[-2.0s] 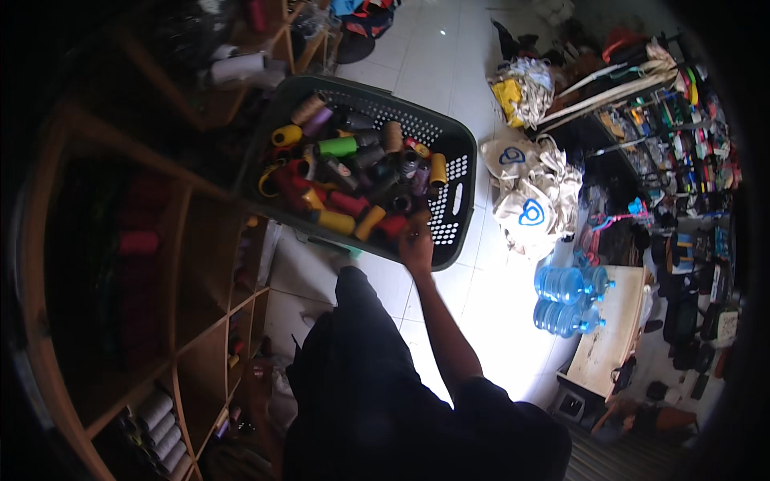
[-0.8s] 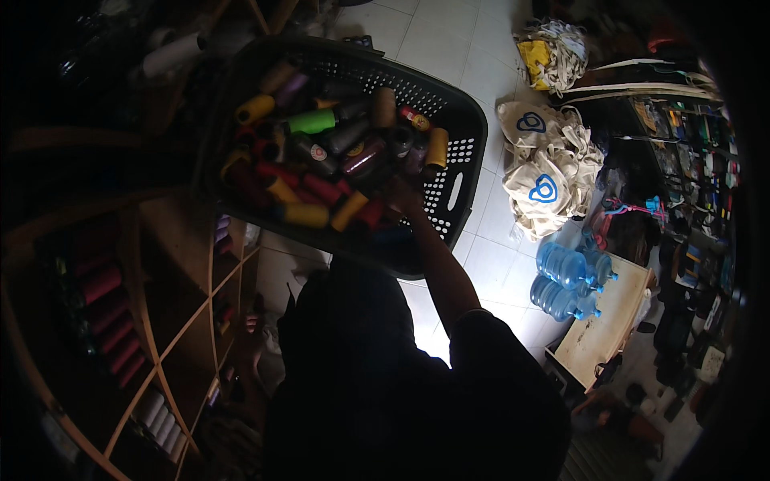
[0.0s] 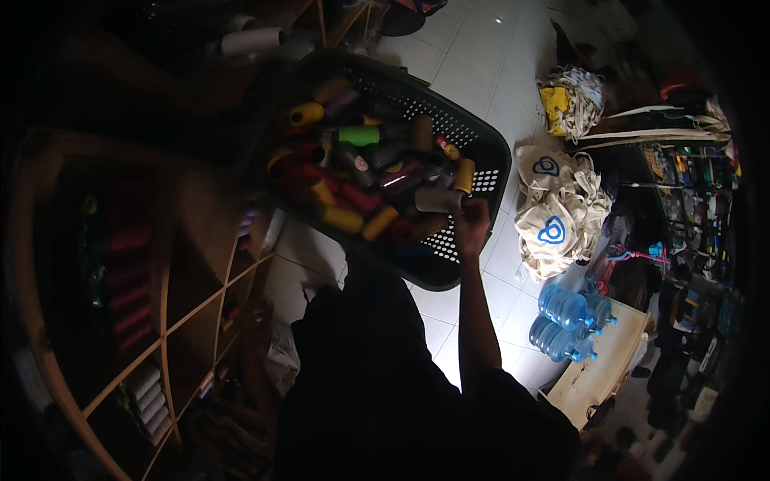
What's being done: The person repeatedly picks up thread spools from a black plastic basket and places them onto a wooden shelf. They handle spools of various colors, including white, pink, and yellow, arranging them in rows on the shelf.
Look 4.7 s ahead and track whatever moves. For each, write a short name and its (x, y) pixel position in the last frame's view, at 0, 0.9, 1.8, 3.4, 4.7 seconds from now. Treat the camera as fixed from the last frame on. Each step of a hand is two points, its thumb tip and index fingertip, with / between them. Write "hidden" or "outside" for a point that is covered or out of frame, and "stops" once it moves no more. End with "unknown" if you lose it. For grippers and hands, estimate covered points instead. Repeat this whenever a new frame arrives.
white thread spool: (437, 201) (178, 385) (138, 368) stops
golden yellow thread spool: (464, 176) hidden hidden (466, 173) (432, 211)
left hand: (269, 305)/(265, 298) (219, 374)/(189, 369) (183, 404)/(177, 411) (282, 314)/(275, 307) (304, 291)/(298, 286)
right hand: (450, 203)/(464, 200) (208, 385)/(185, 348) (162, 352)/(149, 336) (440, 190)/(462, 176) (437, 220)/(439, 182)

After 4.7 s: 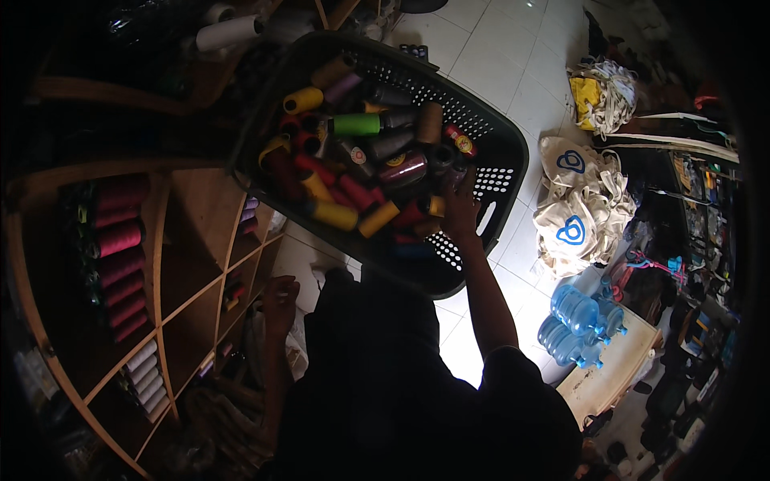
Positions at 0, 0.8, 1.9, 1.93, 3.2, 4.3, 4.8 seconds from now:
slim pink thread spool: (356, 192) hidden (294, 249) (292, 250) (271, 272) (257, 279) (257, 285)
pink thread spool: hidden hidden hidden hidden (278, 311) (261, 308) (262, 312)
left hand: (297, 286)/(292, 280) (284, 286)/(280, 281) (277, 251)/(281, 241) (274, 253)/(278, 242) (268, 307)/(278, 278) (242, 303)/(257, 283) (242, 308)/(256, 285)
right hand: (442, 217)/(447, 177) (301, 192)/(315, 166) (364, 198)/(375, 186) (363, 198)/(375, 186) (346, 202)/(351, 191) (399, 244)/(403, 228) (394, 246)/(399, 236)

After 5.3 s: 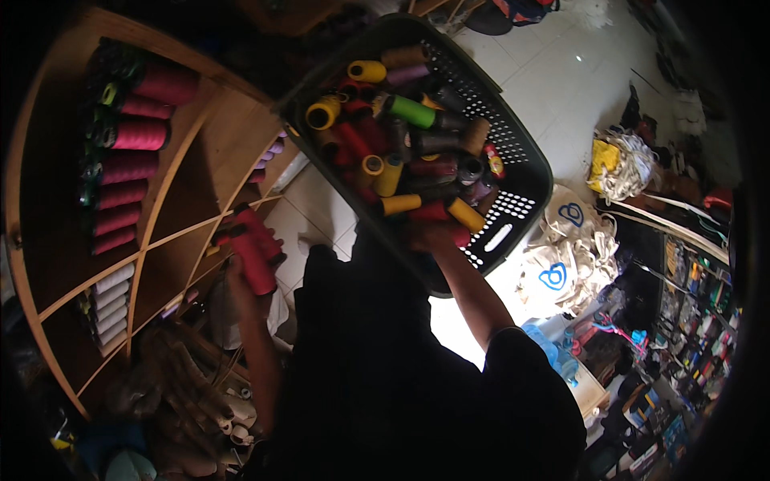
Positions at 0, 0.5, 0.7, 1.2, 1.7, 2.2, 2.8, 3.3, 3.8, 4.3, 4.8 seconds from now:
slim pink thread spool: (257, 232) (244, 235) (227, 240) (127, 337) (115, 413) (76, 321) hidden hidden hidden hidden (67, 316)
pink thread spool: (253, 265) (246, 265) (242, 268) (178, 316) (130, 373) hidden hidden hidden hidden hidden (70, 278)
thick pink thread spool: (428, 214) (430, 220) (441, 199) (228, 259) (167, 327) (177, 329) (151, 355) (108, 332) (84, 289) (76, 294) (67, 279)
left hand: (232, 256)/(254, 229) (223, 259)/(250, 238) (218, 265)/(241, 236) (167, 326)/(167, 295) (127, 371)/(124, 369) (79, 282)/(73, 284) (73, 263)/(64, 265) (71, 269)/(63, 270) (85, 299)/(77, 298) (79, 287)/(70, 288) (71, 276)/(65, 275)
right hand: (405, 240)/(405, 234) (438, 223)/(437, 209) (456, 220)/(452, 186) (236, 292)/(218, 242) (149, 350)/(144, 322) (163, 347)/(161, 318) (152, 373)/(132, 350) (108, 365)/(92, 349) (86, 327)/(73, 315) (80, 328)/(70, 308) (86, 317)/(79, 302)

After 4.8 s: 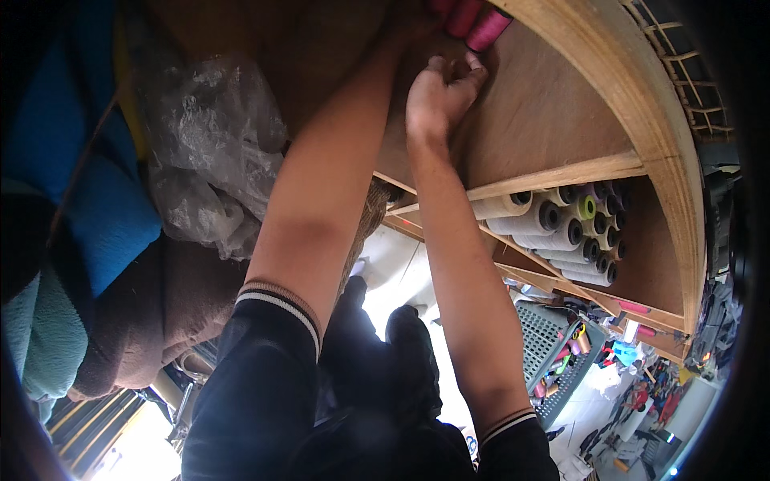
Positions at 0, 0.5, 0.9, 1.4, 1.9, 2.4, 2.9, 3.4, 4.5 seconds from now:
thick pink thread spool: hidden hidden hidden hidden (521, 416) (488, 397) (545, 382) (541, 350) (525, 338)
left hand: (455, 20)/outside (465, 26)/(451, 6) (455, 19)/(442, 3) (349, 32)/(344, 21) (429, 236)/(407, 229) (511, 287)/(504, 268) (536, 386)/(539, 364) (536, 347)/(530, 321) (518, 329)/(510, 310)
right hand: (439, 58)/(467, 53) (446, 57)/(467, 50) (436, 54)/(461, 49) (443, 350)/(457, 348) (519, 398)/(521, 402) (485, 404)/(496, 400) (530, 396)/(539, 381) (524, 360)/(539, 351) (498, 351)/(497, 348)

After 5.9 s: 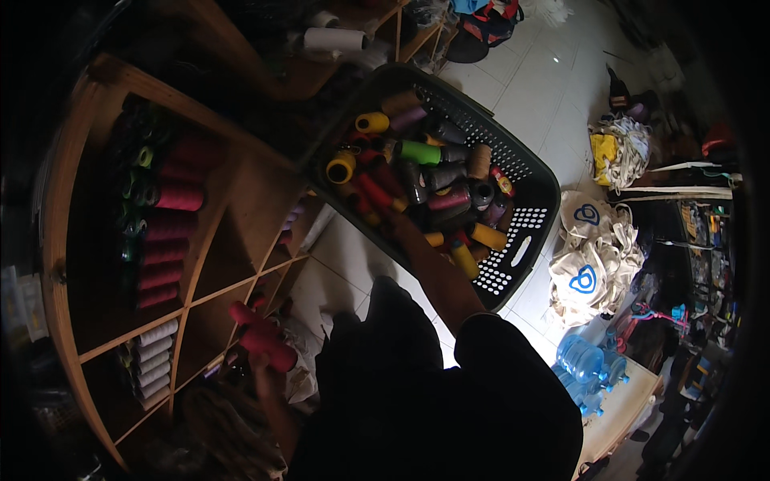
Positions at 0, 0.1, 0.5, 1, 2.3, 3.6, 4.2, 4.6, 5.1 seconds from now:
thick pink thread spool: (268, 349) (266, 353) (262, 359) (245, 374) (134, 432) (136, 440) (124, 421) hidden hidden
pink thread spool: (253, 321) (248, 326) (245, 334) (229, 347) (129, 431) (134, 440) (126, 425) hidden hidden
pink thread spool: hidden hidden (391, 219) (408, 230) (131, 386) (108, 357) (109, 386) (112, 409) (112, 409)
left hand: (262, 356)/(258, 328) (259, 359)/(257, 332) (254, 367)/(253, 338) (238, 381)/(239, 348) (132, 415)/(131, 417) (136, 425)/(133, 425) (118, 404)/(117, 405) unknown
right hand: (384, 204)/(381, 209) (384, 203)/(381, 208) (394, 210)/(395, 215) (428, 242)/(422, 232) (139, 397)/(128, 381) (123, 380)/(119, 370) (123, 361)/(123, 354) (142, 420)/(139, 417) (169, 421)/(165, 420)

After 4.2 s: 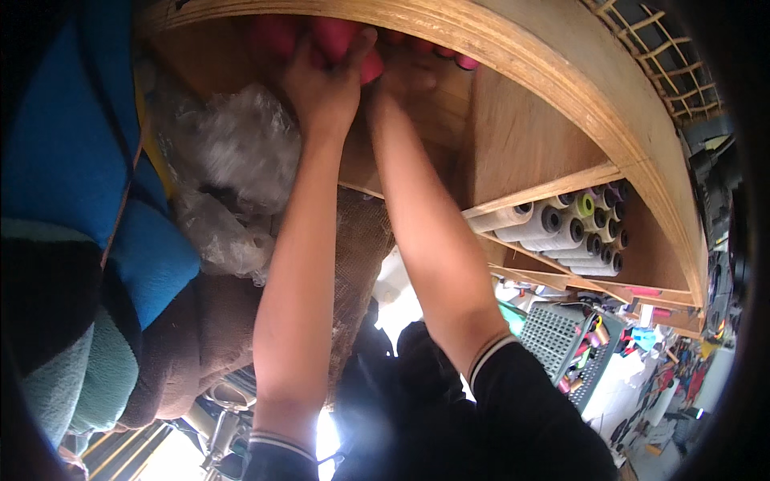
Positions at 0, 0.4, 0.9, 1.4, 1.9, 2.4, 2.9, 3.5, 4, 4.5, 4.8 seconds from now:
thick pink thread spool: (346, 48) hidden hidden hidden hidden (372, 22) (372, 22) hidden hidden hidden hidden
right hand: (412, 64)/(417, 65) (425, 148)/(429, 140) (445, 242)/(457, 238) (435, 244)/(445, 241) (390, 204)/(394, 189) (376, 92)/(390, 82) (376, 91)/(388, 72) (476, 328)/(485, 321) (556, 374)/(558, 378) (526, 398)/(530, 402) (522, 394)/(531, 395)

